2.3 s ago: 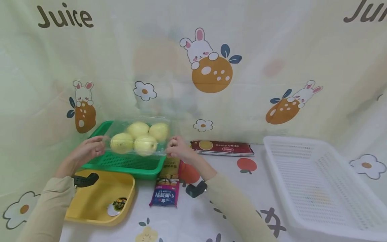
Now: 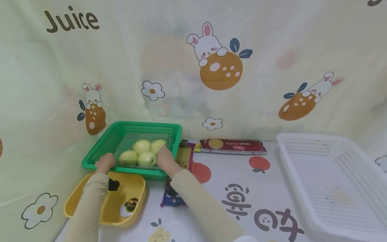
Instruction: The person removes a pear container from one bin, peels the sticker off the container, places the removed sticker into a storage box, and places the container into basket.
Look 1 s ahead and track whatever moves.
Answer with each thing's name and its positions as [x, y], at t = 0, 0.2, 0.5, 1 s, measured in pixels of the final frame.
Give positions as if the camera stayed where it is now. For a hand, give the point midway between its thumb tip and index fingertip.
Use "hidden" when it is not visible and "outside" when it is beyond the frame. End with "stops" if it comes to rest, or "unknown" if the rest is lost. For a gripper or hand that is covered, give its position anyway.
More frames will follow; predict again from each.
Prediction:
left hand: [122, 161] [121, 162] [120, 161] [126, 153]

